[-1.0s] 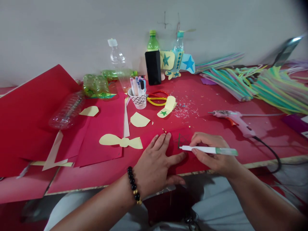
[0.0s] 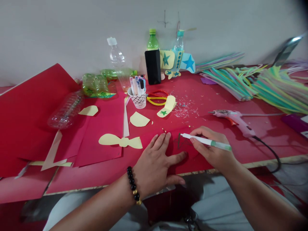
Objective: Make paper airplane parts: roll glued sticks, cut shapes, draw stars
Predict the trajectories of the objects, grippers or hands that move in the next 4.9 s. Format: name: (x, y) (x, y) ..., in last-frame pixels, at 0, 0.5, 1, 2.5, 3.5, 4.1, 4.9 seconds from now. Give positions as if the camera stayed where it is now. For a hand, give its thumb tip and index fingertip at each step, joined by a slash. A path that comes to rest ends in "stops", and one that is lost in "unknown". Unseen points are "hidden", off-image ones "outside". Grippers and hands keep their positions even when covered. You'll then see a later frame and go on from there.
white marker with green end: (205, 141) (206, 143) (210, 148) (210, 145) (209, 141) (212, 144) (210, 148)
right hand: (192, 138)/(192, 139) (193, 140)/(193, 141) (194, 145)/(193, 148) (194, 141)/(194, 144) (194, 137)/(194, 139) (196, 139)/(197, 143) (195, 143)/(194, 146)

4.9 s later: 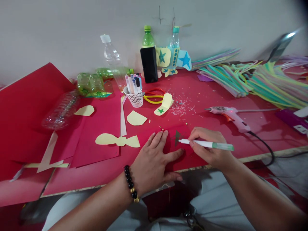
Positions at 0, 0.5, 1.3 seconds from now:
white marker with green end: (206, 144) (206, 144) (210, 138)
right hand: (192, 140)/(191, 143) (192, 142)/(191, 145) (197, 134)/(197, 138)

